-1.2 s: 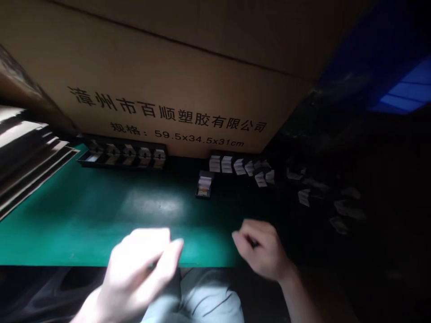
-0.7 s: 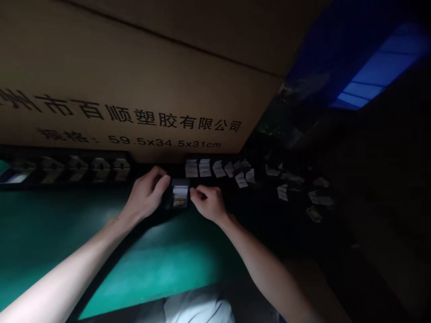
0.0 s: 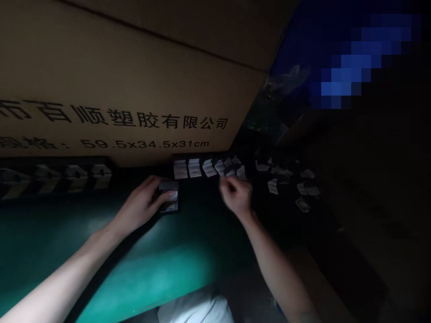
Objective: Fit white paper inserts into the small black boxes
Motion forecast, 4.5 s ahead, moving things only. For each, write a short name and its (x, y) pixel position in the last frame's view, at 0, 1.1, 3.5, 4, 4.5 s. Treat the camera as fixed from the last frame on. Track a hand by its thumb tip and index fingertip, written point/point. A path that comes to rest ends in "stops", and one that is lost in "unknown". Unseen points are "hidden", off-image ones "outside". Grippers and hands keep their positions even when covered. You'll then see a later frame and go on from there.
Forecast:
left hand: (173, 192)/(171, 185) (168, 189)/(165, 189) (167, 190)/(165, 193) stops
right hand: (223, 179)/(226, 190) (260, 173)/(259, 170) (257, 166)/(257, 168) (260, 168)/(261, 171) (261, 169)/(263, 169)

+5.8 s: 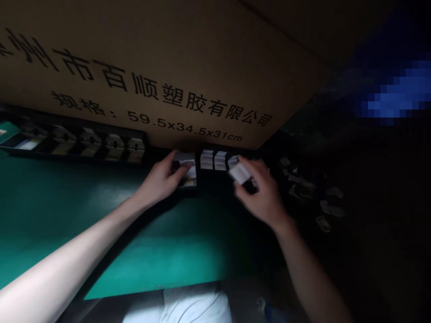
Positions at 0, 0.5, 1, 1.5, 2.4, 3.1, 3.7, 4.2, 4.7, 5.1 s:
small black hinged box: (187, 170) (186, 171) (183, 166) (181, 164) (185, 164) (185, 162) (196, 168) (200, 169) (199, 168) (202, 173)
white paper insert: (240, 173) (200, 176) (198, 177) (180, 186) (183, 188) (189, 189) (204, 173) (206, 174) (201, 170) (200, 175)
left hand: (191, 163)/(188, 159) (193, 165)/(189, 164) (189, 161)/(185, 157) (182, 166)/(180, 153) (190, 164)/(183, 149) (191, 162)/(182, 149) (200, 169)/(195, 156) (197, 168)/(195, 161) (198, 171)/(195, 157) (202, 177)/(199, 159)
right hand: (240, 181)/(236, 157) (200, 187)/(201, 162) (194, 185)/(198, 166) (188, 192)/(189, 185) (193, 192)/(185, 181) (186, 193)/(189, 187) (200, 182)/(205, 170) (200, 183)/(210, 169) (202, 177)/(200, 169) (200, 175)/(200, 172)

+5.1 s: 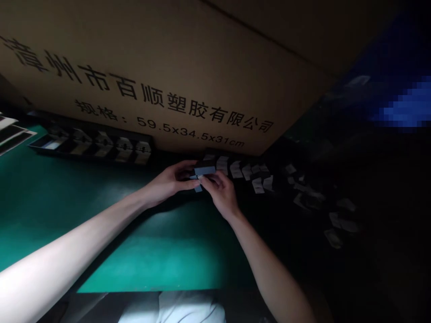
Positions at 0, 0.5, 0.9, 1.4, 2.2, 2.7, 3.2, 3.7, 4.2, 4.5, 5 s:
left hand: (202, 181)/(201, 163) (203, 181)/(202, 164) (204, 184)/(202, 166) (200, 175)/(200, 170) (199, 176)/(197, 167) (193, 184)/(193, 169) (199, 188)/(200, 170) (200, 184)/(200, 164) (194, 182)/(199, 161) (195, 183)/(198, 161) (199, 185)/(200, 163)
right hand: (201, 179)/(201, 176) (202, 180)/(201, 179) (201, 181)/(201, 179) (206, 178)/(205, 179) (206, 184)/(198, 176) (203, 187)/(192, 180) (201, 187)/(192, 184) (204, 185)/(199, 183) (205, 185)/(198, 181) (206, 185)/(200, 183) (203, 185)/(199, 185)

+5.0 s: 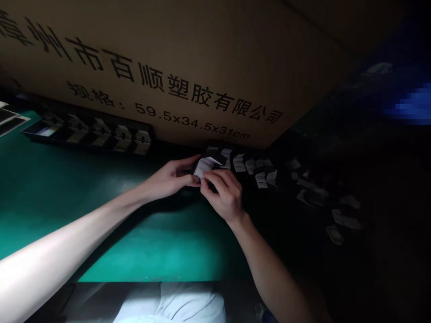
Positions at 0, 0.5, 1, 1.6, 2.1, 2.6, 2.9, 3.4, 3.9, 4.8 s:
small black hinged box: (207, 170) (204, 165) (201, 164) (202, 165) (202, 167) (204, 173) (207, 176) (207, 180) (207, 181) (210, 182)
white paper insert: (203, 168) (201, 163) (199, 162) (200, 164) (201, 165) (202, 175) (204, 178) (205, 181) (205, 184) (208, 185)
left hand: (201, 178)/(201, 155) (202, 172)/(206, 154) (204, 174)/(200, 155) (205, 178)/(199, 154) (204, 178)/(203, 157) (209, 180)/(211, 168) (209, 182)/(211, 170) (208, 186)/(210, 170) (209, 184)/(212, 178) (207, 195)/(211, 179)
right hand: (205, 178)/(200, 177) (204, 178)/(205, 173) (208, 174)/(206, 176) (210, 178)/(206, 179) (212, 174)/(208, 168) (214, 174)/(208, 170) (220, 170)/(219, 164) (219, 172)/(212, 160) (218, 174)/(211, 161) (220, 171)/(213, 161)

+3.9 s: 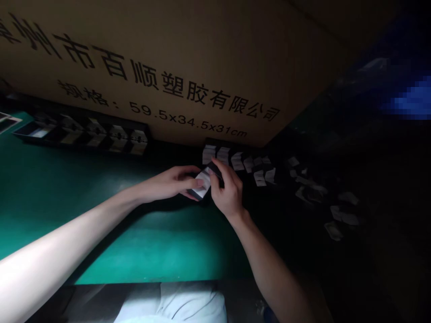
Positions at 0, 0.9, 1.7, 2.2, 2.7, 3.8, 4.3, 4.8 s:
small black hinged box: (205, 180) (208, 181) (209, 174) (215, 192) (283, 211) (294, 178) stops
white paper insert: (203, 183) (206, 184) (206, 177) (214, 195) (280, 214) (294, 180) stops
left hand: (207, 183)/(210, 177) (204, 194)/(209, 178) (207, 183)/(207, 172) (206, 198)/(213, 187) (210, 202)/(214, 194) (209, 198)/(211, 197) unknown
right hand: (215, 173)/(208, 160) (218, 170)/(211, 160) (217, 169)/(219, 156) (212, 206)/(214, 198) (276, 222)/(277, 214) (297, 203)/(294, 194) (291, 205)/(291, 196) (292, 205)/(291, 197)

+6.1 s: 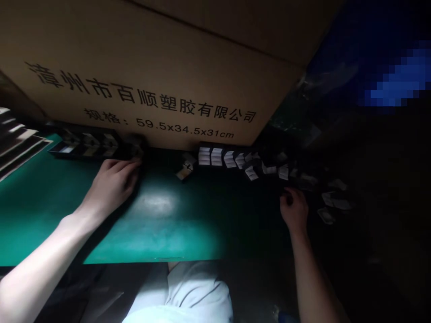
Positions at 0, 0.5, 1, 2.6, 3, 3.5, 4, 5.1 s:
left hand: (136, 172)/(140, 163) (139, 164)/(141, 153) (181, 161)/(187, 154) (189, 163)/(186, 162) (189, 163)/(187, 162) (189, 164)/(188, 162) (188, 164)/(188, 162) (187, 157)/(186, 153)

